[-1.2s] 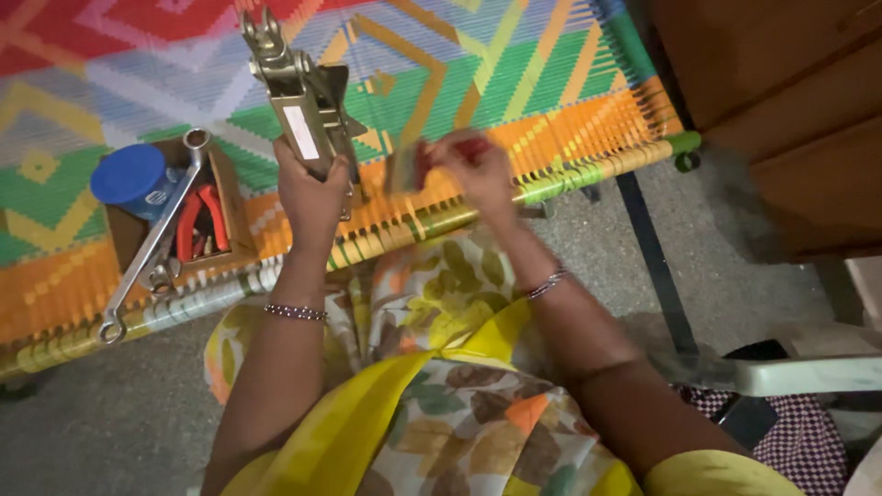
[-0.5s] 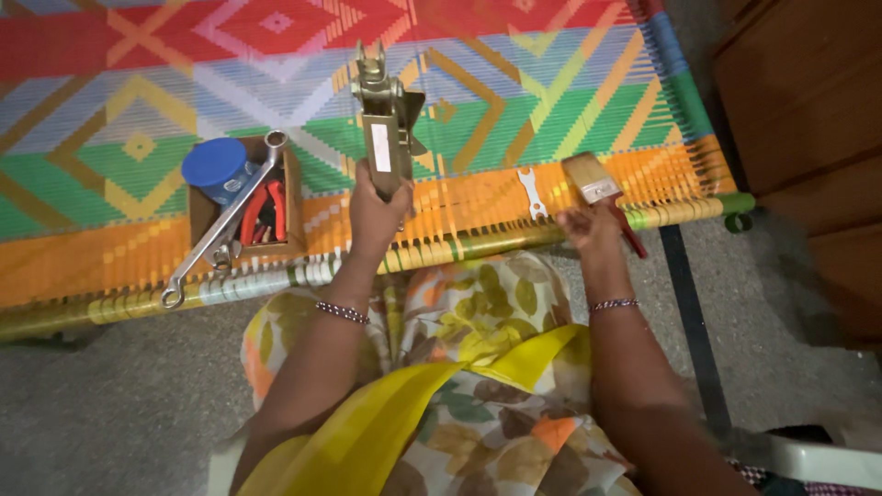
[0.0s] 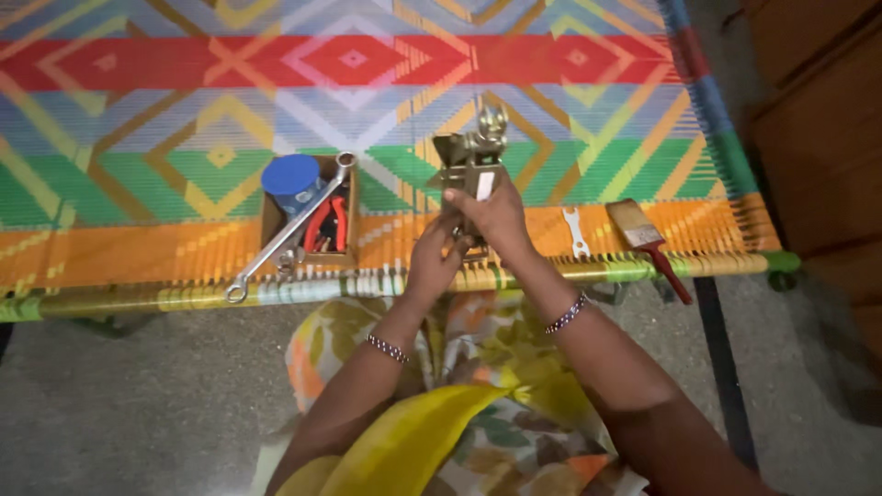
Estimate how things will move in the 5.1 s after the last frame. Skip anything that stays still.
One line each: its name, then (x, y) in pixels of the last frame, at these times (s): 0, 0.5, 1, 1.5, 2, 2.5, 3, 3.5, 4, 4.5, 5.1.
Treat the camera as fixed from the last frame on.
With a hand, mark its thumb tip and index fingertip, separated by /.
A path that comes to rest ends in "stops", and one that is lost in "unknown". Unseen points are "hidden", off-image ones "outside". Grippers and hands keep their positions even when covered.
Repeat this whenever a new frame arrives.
metal scissor jack: (471, 179) (502, 188) (501, 180) (549, 198) (593, 197) (502, 180) (441, 223) (445, 233) (461, 218) stops
left hand: (459, 239)/(456, 215) (419, 239)/(423, 231) (429, 244)/(432, 238) (437, 269)/(444, 244) (436, 263)/(443, 247) (399, 234)/(393, 221) (370, 227)/(376, 225) (359, 232)/(375, 220) (351, 244)/(366, 237) (346, 250)/(361, 247) (383, 239)/(343, 235)
right hand: (449, 193)/(473, 174) (489, 201)/(511, 184) (495, 190)/(519, 169) (581, 173)/(587, 175) (618, 173)/(621, 178) (494, 192)/(501, 165) (425, 240)/(431, 219) (424, 246)/(429, 219) (430, 234)/(416, 219) (450, 218)/(436, 199) (563, 256)/(566, 244)

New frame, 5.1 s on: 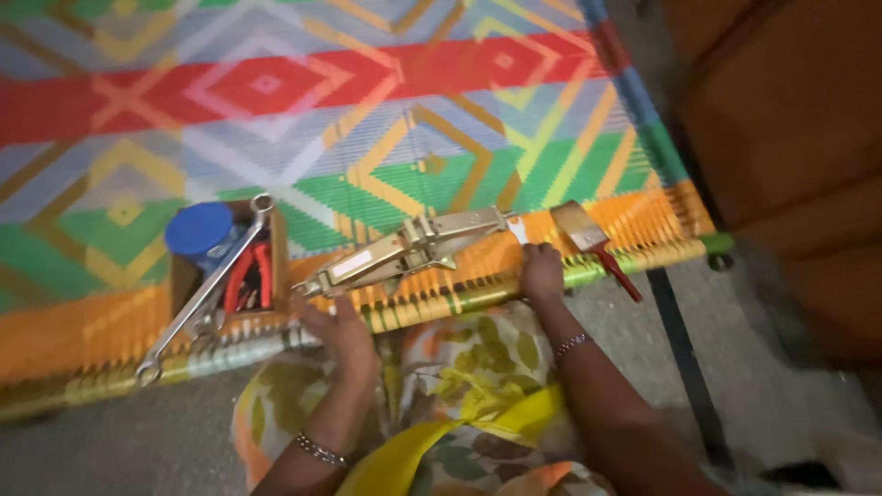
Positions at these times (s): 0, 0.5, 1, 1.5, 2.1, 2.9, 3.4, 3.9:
small flat silver wrench: (521, 236) (521, 236) (521, 236) (521, 236) (519, 242) (512, 237) (535, 221) (523, 243)
left hand: (338, 288)/(295, 290) (359, 342)/(351, 310) (342, 369)/(338, 335) (369, 337)/(370, 300) (379, 283)/(360, 237) (384, 280)/(369, 236) (393, 277)/(367, 233) (468, 279)/(460, 240)
right hand: (525, 268)/(526, 255) (527, 261)/(522, 250) (522, 271)/(519, 248) (515, 255)/(515, 237) (524, 258)/(527, 244) (527, 236)/(522, 231) (536, 235)/(541, 222) (517, 246)/(508, 244)

